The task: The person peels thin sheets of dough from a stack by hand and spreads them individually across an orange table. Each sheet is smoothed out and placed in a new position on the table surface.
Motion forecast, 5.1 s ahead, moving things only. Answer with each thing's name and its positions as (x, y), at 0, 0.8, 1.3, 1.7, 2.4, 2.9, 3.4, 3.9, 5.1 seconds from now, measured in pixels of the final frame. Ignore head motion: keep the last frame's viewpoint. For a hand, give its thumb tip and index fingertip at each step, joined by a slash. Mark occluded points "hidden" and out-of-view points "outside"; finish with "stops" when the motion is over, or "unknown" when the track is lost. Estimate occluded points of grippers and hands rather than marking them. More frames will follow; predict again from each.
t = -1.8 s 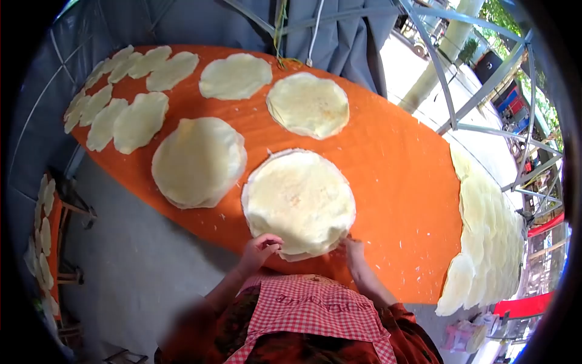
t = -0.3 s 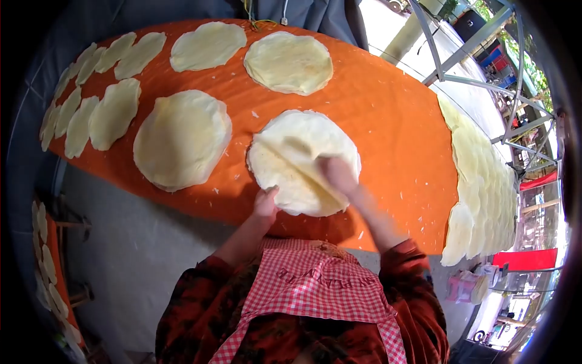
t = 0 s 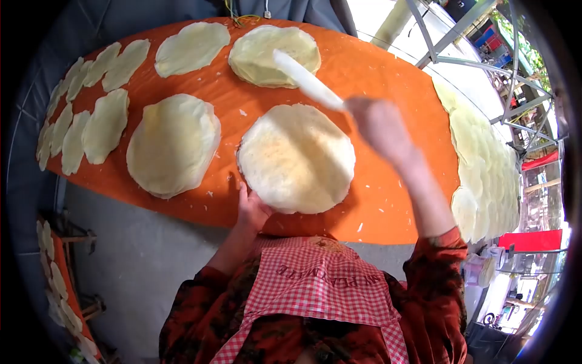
stack of dough sheets: (296, 159) (307, 157) (454, 182) (436, 207) stops
thin dough sheet: hidden hidden (291, 168) (311, 172) (448, 142) (436, 167) (450, 162) stops
stack of dough sheets: (273, 56) (273, 56) (273, 56) (273, 56) (273, 56) (273, 56) (273, 56) (274, 58) (286, 129)
left hand: (250, 182)/(273, 176) (273, 189)/(275, 182) (266, 200)/(268, 191) (303, 196)/(303, 185) (310, 165)/(308, 163) (321, 168)/(316, 161) (315, 168)/(311, 159) (311, 171)/(306, 160) (239, 147)/(260, 138)
right hand: (362, 115)/(353, 109) (304, 186)/(304, 180) (463, 219)/(463, 220) (388, 229)/(397, 207) (478, 177)/(477, 175) (446, 196)/(446, 200) (475, 172)/(479, 170) (306, 70)/(305, 73) (284, 154)/(282, 154)

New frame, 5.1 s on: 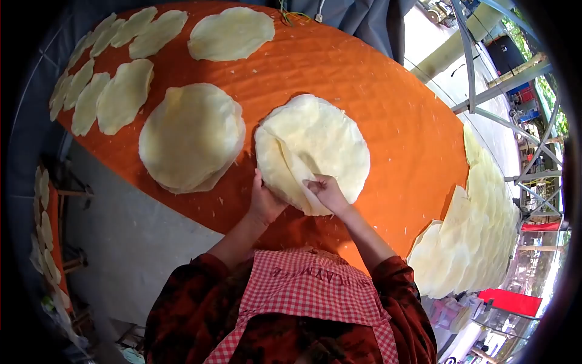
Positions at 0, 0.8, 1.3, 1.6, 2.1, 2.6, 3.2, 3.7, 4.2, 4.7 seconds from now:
stack of dough sheets: (312, 153) (312, 152) (314, 153) (314, 151) (317, 152) (318, 153) (317, 155) (302, 163) (299, 160) (306, 163)
left hand: (262, 170)/(286, 163) (290, 184)/(292, 172) (284, 179)/(289, 173) (287, 179)/(293, 173) (298, 194)/(296, 181) (298, 192)/(296, 180) (301, 191)/(299, 181) (267, 205)/(268, 188) (283, 200)/(277, 190) (276, 199)/(271, 186)
right hand: (306, 185)/(303, 183) (304, 192)/(303, 186) (308, 200)/(308, 191) (310, 204)/(309, 192) (309, 204)/(307, 196) (309, 203)/(311, 202) (303, 200)/(306, 195) (382, 130)/(382, 132) (445, 196)/(450, 195) (432, 187)/(438, 179)

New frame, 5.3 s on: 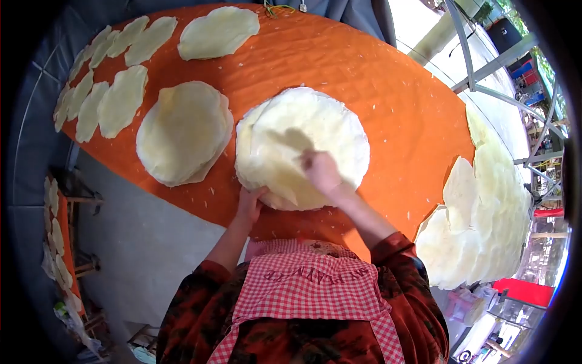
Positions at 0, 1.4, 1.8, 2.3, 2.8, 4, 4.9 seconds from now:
stack of dough sheets: (303, 148) (292, 151) (295, 151) (295, 149) (293, 153) (300, 151) (289, 158)
thin dough sheet: hidden (451, 108) (454, 129) stops
thin dough sheet: hidden hidden hidden hidden (406, 141) (460, 188) (460, 188)
left hand: (266, 188)/(260, 173) (265, 193)/(258, 175) (269, 189)/(262, 172) (261, 179)/(261, 171) (255, 180)/(251, 172) (258, 163)/(273, 159) (243, 170)/(252, 165)
right hand: (305, 166)/(303, 162) (487, 147)/(488, 144) (353, 170)/(354, 163) (280, 163)/(279, 162) (460, 156)/(459, 152) (334, 202)/(341, 187) (258, 180)/(261, 176)

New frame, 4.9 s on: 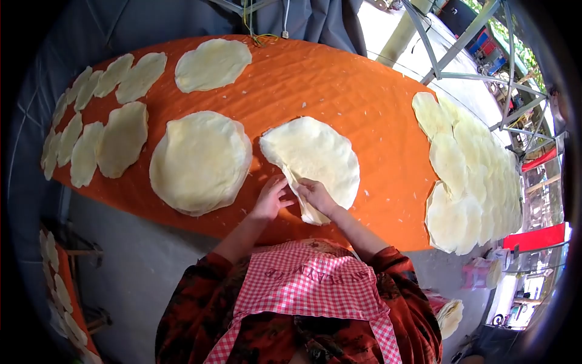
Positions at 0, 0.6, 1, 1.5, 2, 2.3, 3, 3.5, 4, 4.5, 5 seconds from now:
stack of dough sheets: (312, 167) (313, 167) (308, 169) (389, 205) stops
thin dough sheet: hidden hidden hidden (268, 170) (284, 155) (333, 116) (401, 134) (401, 134) (401, 134) (401, 134) hidden
stack of dough sheets: (200, 163) (200, 163) (200, 163) (200, 163) (200, 163) (200, 163) (200, 163) (197, 160) (199, 125) (224, 166) (225, 159)
thin dough sheet: hidden hidden hidden hidden hidden hidden hidden hidden hidden (281, 93) (397, 131)
left hand: (283, 180)/(287, 175) (296, 187)/(292, 176) (266, 187)/(266, 182) (228, 173)/(228, 168) (254, 153)/(254, 147) (214, 182)/(219, 181) (211, 213)/(215, 210) (151, 202)/(156, 196) (150, 158)/(167, 149) (185, 186)/(191, 180) (178, 181)/(189, 174)
right hand: (296, 187)/(295, 185) (305, 187)/(301, 182) (312, 170)/(312, 171) (412, 237)/(413, 237) (270, 180)/(279, 161) (392, 113)/(389, 110) (306, 171)/(304, 173) (228, 155)/(230, 154) (171, 166)/(172, 160) (327, 77)/(325, 82) (382, 159)/(385, 162)

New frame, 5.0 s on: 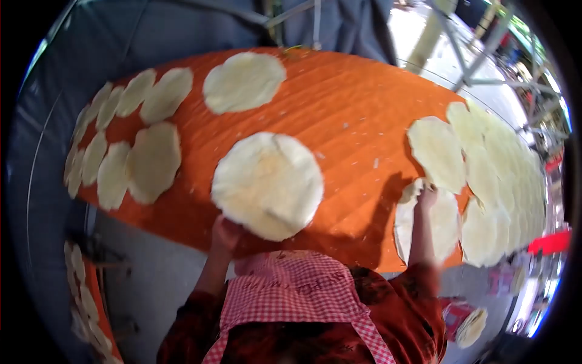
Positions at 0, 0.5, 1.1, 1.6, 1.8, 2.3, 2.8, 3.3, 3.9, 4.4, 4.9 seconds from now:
stack of dough sheets: (267, 186) (254, 187) (256, 183) (248, 191) (254, 193) (256, 192) (256, 191) (250, 187) (339, 68) (362, 70) (362, 70)
thin dough sheet: hidden hidden hidden (319, 147) (355, 157) (395, 70) (424, 98) stops
stack of dough sheets: (244, 82) (244, 82) (244, 82) (244, 82) (244, 82) (244, 82) (244, 82) (244, 82) (244, 82) (243, 84) (245, 70)
left hand: (223, 214)/(233, 206) (232, 213)/(236, 203) (240, 213)/(238, 199) (213, 213)/(212, 209) (213, 217)/(214, 211) (219, 225)/(221, 218) (217, 223)/(222, 218) (224, 208)/(225, 206) (217, 177)/(213, 176) stops
right hand: (424, 182)/(426, 184) (245, 209)/(248, 205) (242, 222)/(249, 215) (361, 142)/(362, 140) (378, 135)/(378, 136) (442, 77)/(441, 79) (345, 172)/(343, 168) (239, 214)/(239, 208) (379, 58)/(379, 56) (271, 91)/(271, 93) (213, 50)/(217, 50)

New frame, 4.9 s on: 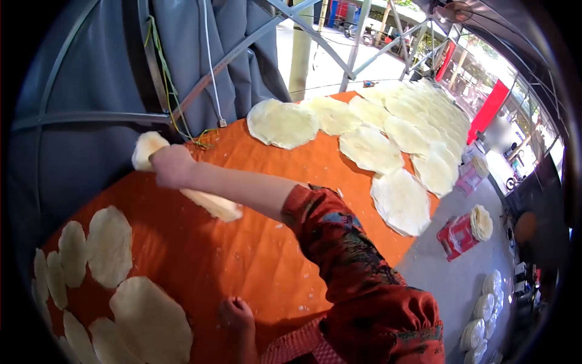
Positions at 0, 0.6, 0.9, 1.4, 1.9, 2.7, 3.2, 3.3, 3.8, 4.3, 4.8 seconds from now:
stack of dough sheets: (191, 182) (238, 291) (239, 294) (242, 293) (245, 290) (227, 306) (234, 312) (237, 311) (216, 311) (234, 311) (237, 277)
thin dough sheet: hidden hidden hidden hidden hidden (339, 259) (378, 250) (373, 249) stops
thin dough sheet: hidden hidden hidden hidden hidden hidden hidden hidden (259, 276) (281, 248) (394, 260)
left hand: (237, 300)/(233, 300) (199, 328)/(209, 314) (223, 338)/(214, 317) (227, 333)/(221, 317) (233, 326)/(223, 315) (194, 337)/(187, 325) (197, 342)/(202, 331) (201, 339)/(203, 328) (196, 340)/(197, 337) (213, 345)/(213, 337) (243, 336)/(236, 326)
right hand: (165, 176)/(167, 174) (227, 333)/(224, 322) (234, 324)/(236, 321) (242, 330)/(237, 321) (248, 319)/(247, 318) (390, 249)/(391, 249) (404, 224)/(405, 218) (347, 265)/(348, 251) (272, 265)/(273, 264) (242, 300)/(249, 293) (248, 263)/(248, 258)

